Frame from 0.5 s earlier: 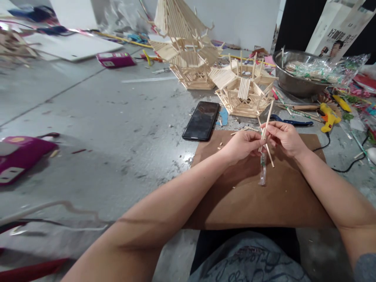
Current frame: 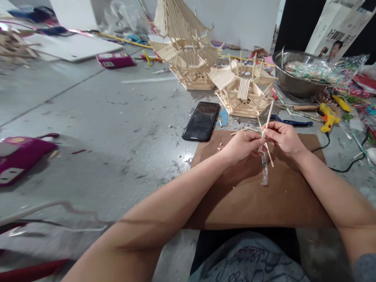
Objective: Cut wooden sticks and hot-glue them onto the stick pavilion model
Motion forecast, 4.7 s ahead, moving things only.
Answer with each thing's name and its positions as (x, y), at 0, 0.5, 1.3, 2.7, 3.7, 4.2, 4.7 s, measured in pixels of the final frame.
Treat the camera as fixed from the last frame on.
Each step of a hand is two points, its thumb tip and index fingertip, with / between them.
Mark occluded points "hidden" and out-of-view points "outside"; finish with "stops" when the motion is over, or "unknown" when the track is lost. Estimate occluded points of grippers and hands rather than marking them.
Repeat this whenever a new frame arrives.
thin wooden stick: (266, 126) (258, 119) (258, 117) (250, 121) (255, 120) (257, 122) (266, 135)
blue cutting pliers: (291, 121) (291, 135) (292, 104) (273, 123) (267, 126) (270, 129) (284, 146)
left hand: (268, 142)/(268, 147) (258, 133)/(257, 140) (263, 133)/(262, 137) (250, 127)/(250, 137) (251, 129)/(250, 137) (254, 132)/(249, 143) (262, 140)/(260, 146)
right hand: (263, 131)/(261, 132) (284, 134)/(291, 133) (298, 118)/(292, 116) (279, 136)/(275, 126) (274, 137)/(274, 132) (273, 139)/(276, 137) (278, 151)/(286, 157)

